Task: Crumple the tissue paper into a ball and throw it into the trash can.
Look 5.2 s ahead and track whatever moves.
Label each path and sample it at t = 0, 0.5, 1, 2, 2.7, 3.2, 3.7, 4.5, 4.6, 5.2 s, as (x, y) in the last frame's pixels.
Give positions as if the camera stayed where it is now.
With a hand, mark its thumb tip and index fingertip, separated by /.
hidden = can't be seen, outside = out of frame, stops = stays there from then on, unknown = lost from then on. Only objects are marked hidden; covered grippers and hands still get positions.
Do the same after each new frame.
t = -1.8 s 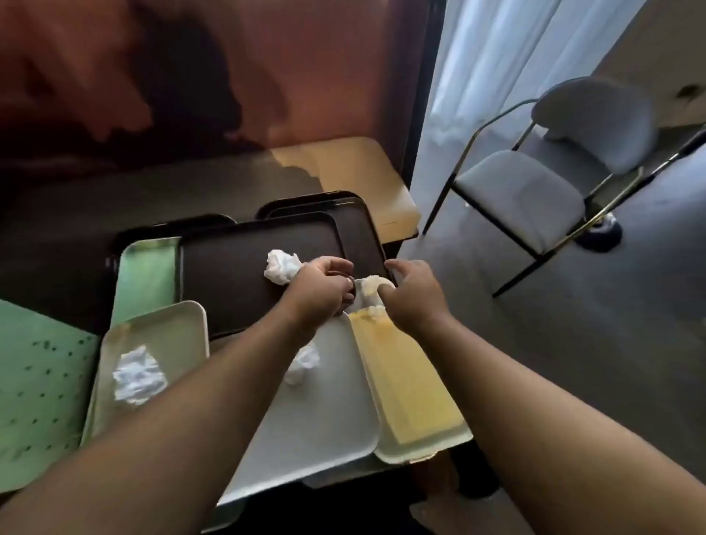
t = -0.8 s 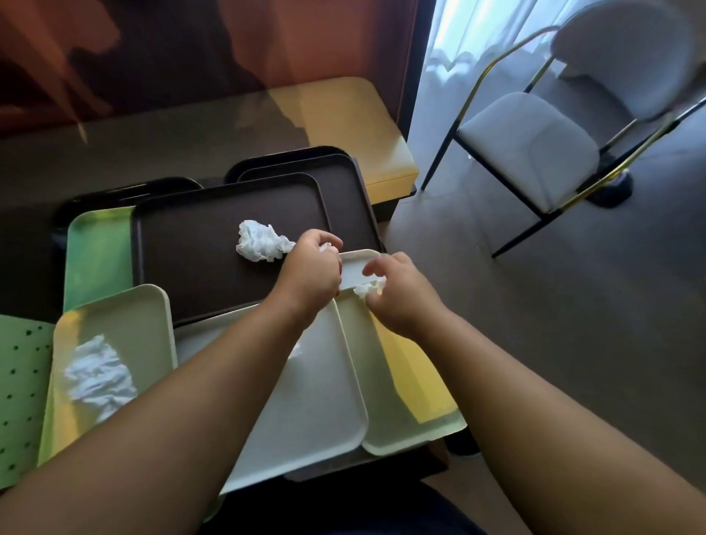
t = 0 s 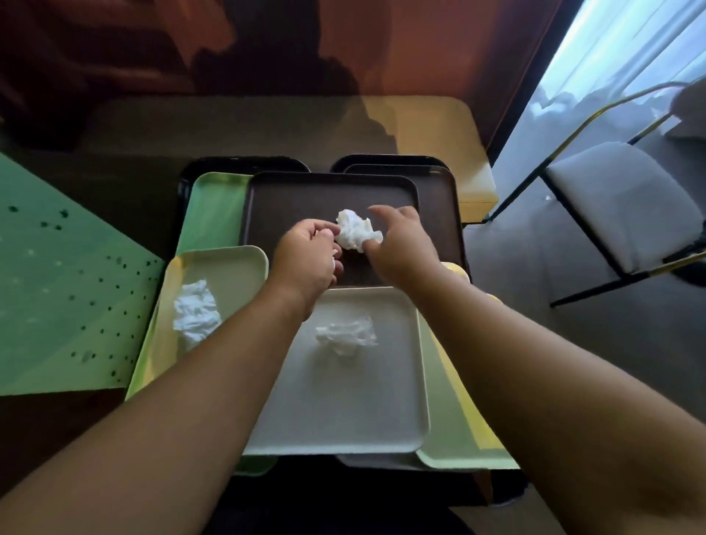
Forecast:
crumpled white tissue wad: (356, 231) (324, 226) (274, 271) (155, 362) hidden hidden hidden hidden hidden hidden
left hand: (324, 233)/(341, 233) (301, 219)/(307, 236) (257, 261)/(282, 238) (129, 350)/(143, 334) (308, 289)/(339, 299) (651, 403)/(642, 434) outside (567, 492)/(556, 449) (571, 496)/(561, 452) (634, 460)/(630, 410)
right hand: (369, 239)/(370, 208) (347, 229)/(341, 218) (318, 273)/(330, 253) (186, 361)/(178, 304) (305, 301)/(283, 278) (655, 443)/(635, 439) outside (613, 512)/(588, 509) (614, 515)/(585, 509) (666, 446)/(627, 433)

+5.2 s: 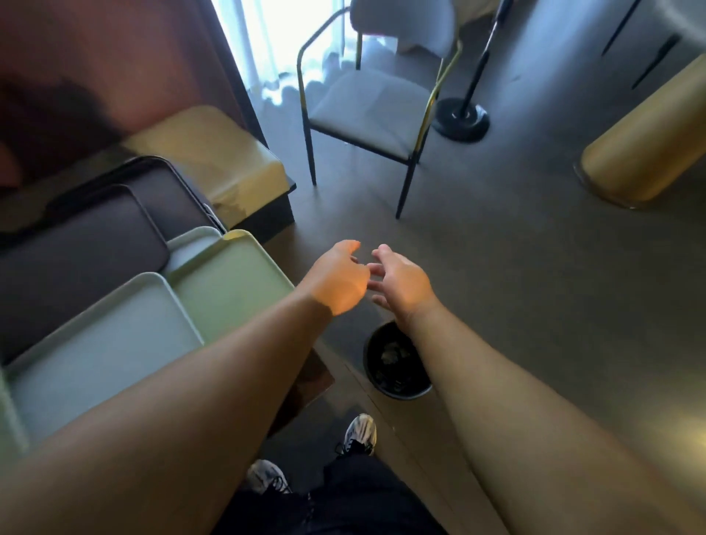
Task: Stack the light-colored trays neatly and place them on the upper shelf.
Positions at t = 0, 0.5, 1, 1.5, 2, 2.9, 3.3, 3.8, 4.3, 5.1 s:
small beige tray: (229, 287) (229, 287) (229, 287) (186, 199) outside outside (8, 317) (34, 341) (84, 368) (115, 381)
small beige tray: outside outside outside outside outside outside (47, 320) hidden hidden hidden
white tray: (105, 353) (105, 353) (105, 353) (105, 353) (105, 353) (105, 353) (105, 353) (105, 353) (105, 353) (106, 390)
left hand: (361, 270)/(355, 241) (180, 310)/(193, 264) (208, 313)/(216, 273) (130, 264)/(95, 238) outside outside outside outside outside (28, 450)/outside
right hand: (381, 247)/(367, 258) (241, 277)/(257, 255) (294, 288)/(294, 285) (252, 180)/(250, 195) (55, 347)/(48, 366) (53, 343)/(45, 353) (58, 308)/(63, 307) (109, 326)/(65, 313) (128, 293)/(126, 288) (157, 316)/(173, 283)

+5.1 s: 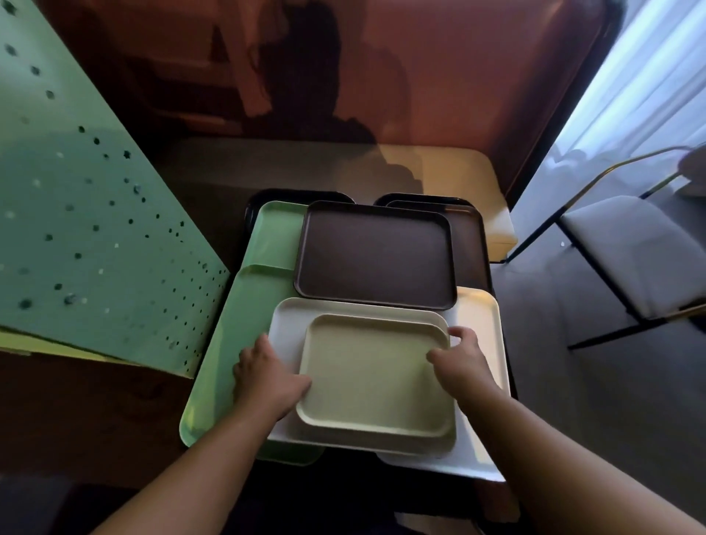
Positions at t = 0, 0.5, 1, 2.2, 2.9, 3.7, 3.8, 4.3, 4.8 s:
small beige tray: (375, 374) (397, 286) (391, 256) (455, 255) (484, 349) (480, 367) (466, 358) (411, 310) (380, 306)
white tray: (362, 373) (380, 287) (377, 260) (442, 248) (474, 337) (470, 356) (458, 345) (403, 298) (379, 297)
dark brown tray: (375, 255) (375, 255) hidden (450, 254) (488, 348) (483, 367) hidden hidden hidden
white tray: (469, 381) (469, 381) (469, 381) (469, 381) (433, 385) (415, 367) (408, 349) (391, 301) hidden
left hand: (308, 380)/(262, 339) (327, 282)/(290, 260) (333, 249)/(303, 237) (422, 254)/(402, 244) (396, 340)/(395, 357) (371, 358)/(379, 348) (367, 348)/(378, 341) (319, 267)/(349, 284) (335, 307)/(338, 293)
right hand: (435, 353)/(450, 329) (458, 280)/(449, 263) (444, 254)/(435, 248) (500, 300)/(499, 291) (528, 362)/(518, 341) (525, 379)/(514, 356) (511, 367)/(504, 343) (453, 301)/(453, 277) (466, 272)/(448, 276)

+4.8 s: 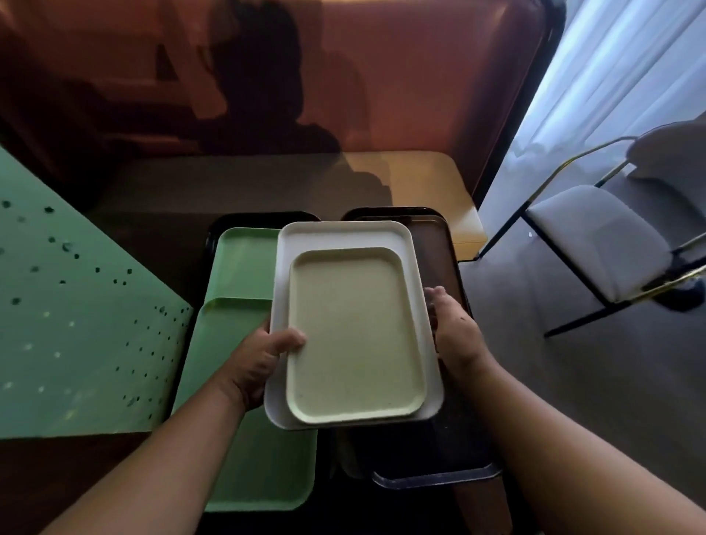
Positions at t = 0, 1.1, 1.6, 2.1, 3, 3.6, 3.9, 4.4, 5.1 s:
small beige tray: (353, 334) (380, 334) (387, 331) (360, 355) (314, 380) (327, 411) (322, 400) (299, 381) (319, 363)
white tray: (352, 323) (381, 324) (388, 320) (361, 341) (309, 371) (322, 405) (319, 392) (293, 372) (303, 350)
dark brown tray: (428, 265) (442, 289) (462, 285) hidden hidden hidden hidden hidden hidden
light green tray: (248, 406) (248, 406) (248, 406) (248, 406) (248, 406) (256, 398) (245, 394) (209, 350) hidden
left hand: (305, 343)/(309, 324) (333, 344)/(338, 324) (339, 340)/(337, 321) (306, 355)/(299, 321) (197, 424)/(186, 405) (182, 426)/(189, 405) (178, 410)/(175, 390) (150, 342)/(157, 324) (204, 331)/(237, 345)
right hand: (437, 290)/(420, 294) (475, 315)/(468, 315) (507, 310)/(475, 317) (453, 326)/(413, 340) (346, 411)/(355, 386) (355, 445)/(367, 415) (358, 427)/(364, 403) (338, 405)/(342, 378) (372, 374)/(368, 341)

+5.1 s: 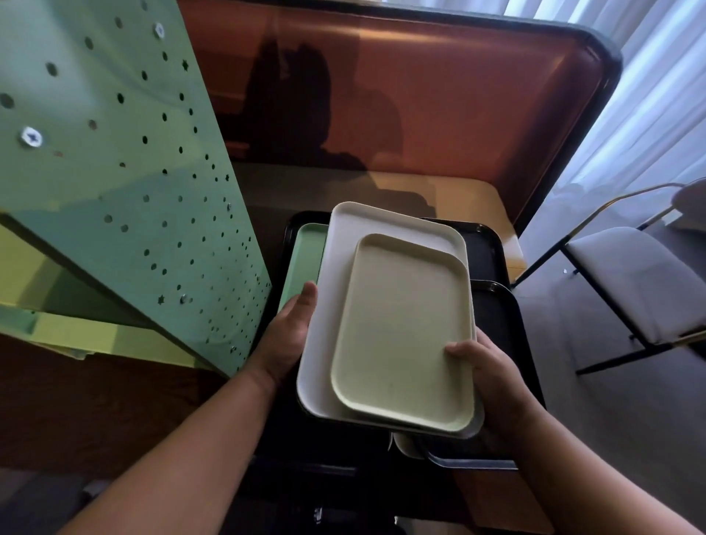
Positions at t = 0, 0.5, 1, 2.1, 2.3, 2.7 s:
small beige tray: (405, 331) (417, 331) (425, 321) (401, 294) (393, 307) (408, 290)
white tray: (392, 318) (402, 315) (412, 309) (384, 281) (378, 294) (392, 283)
light green tray: (308, 259) (308, 259) (328, 293) (353, 277) hidden hidden
left hand: (319, 287)/(339, 306) (326, 263)/(345, 281) (280, 318)/(273, 308) (288, 260)/(309, 286) (295, 262)/(334, 286) (323, 274)/(347, 283)
right hand: (450, 346)/(440, 323) (442, 340)/(433, 333) (457, 328)/(443, 325) (441, 305)/(428, 299) (432, 320)/(421, 308) (455, 299)/(434, 298)

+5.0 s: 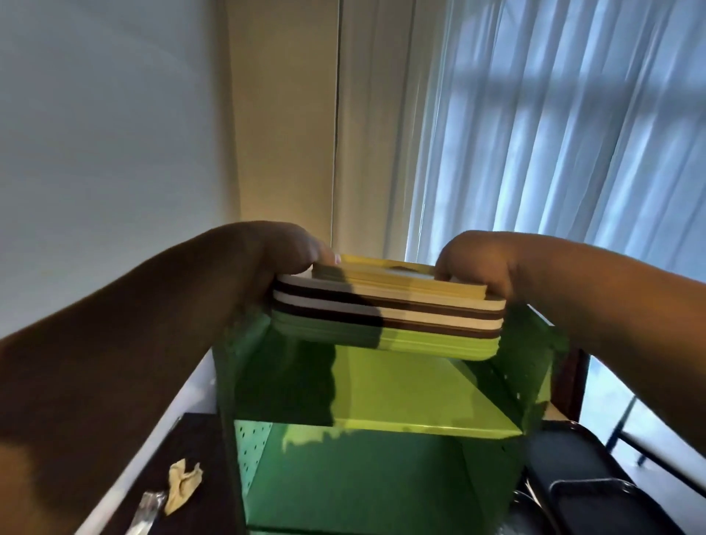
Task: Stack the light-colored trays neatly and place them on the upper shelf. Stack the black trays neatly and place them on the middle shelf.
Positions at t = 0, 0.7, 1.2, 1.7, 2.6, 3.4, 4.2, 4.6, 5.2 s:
small beige tray: (392, 271) (390, 314) hidden hidden hidden hidden hidden hidden hidden
white tray: (388, 287) (381, 341) (381, 341) hidden hidden hidden hidden hidden hidden
dark brown tray: (386, 303) (381, 386) hidden hidden hidden hidden hidden hidden hidden
white tray: (386, 317) (381, 395) hidden hidden hidden hidden hidden hidden hidden
dark brown tray: (386, 327) (381, 403) hidden hidden hidden hidden hidden hidden hidden
light green tray: (384, 336) (381, 411) hidden hidden hidden hidden hidden hidden hidden
light green tray: (384, 347) (381, 419) hidden hidden hidden hidden hidden hidden hidden
black tray: (612, 510) (612, 510) (612, 510) (612, 510) outside (594, 498) outside outside outside
black tray: (568, 452) (568, 452) (568, 452) (568, 452) (568, 452) (589, 494) outside outside outside
smudged black tray: hidden (525, 520) (525, 520) (525, 520) (525, 520) (525, 520) hidden hidden outside
left hand: (336, 271)/(335, 293) (381, 243)/(362, 243) (637, 194)/(623, 202) (657, 403)/(667, 398) outside (585, 494)/(545, 475) (506, 521)/(477, 510) unknown
right hand: (438, 262)/(429, 272) (435, 259)/(435, 265) (639, 225)/(625, 236) (671, 411)/(648, 403) outside (652, 513)/(640, 505) outside unknown

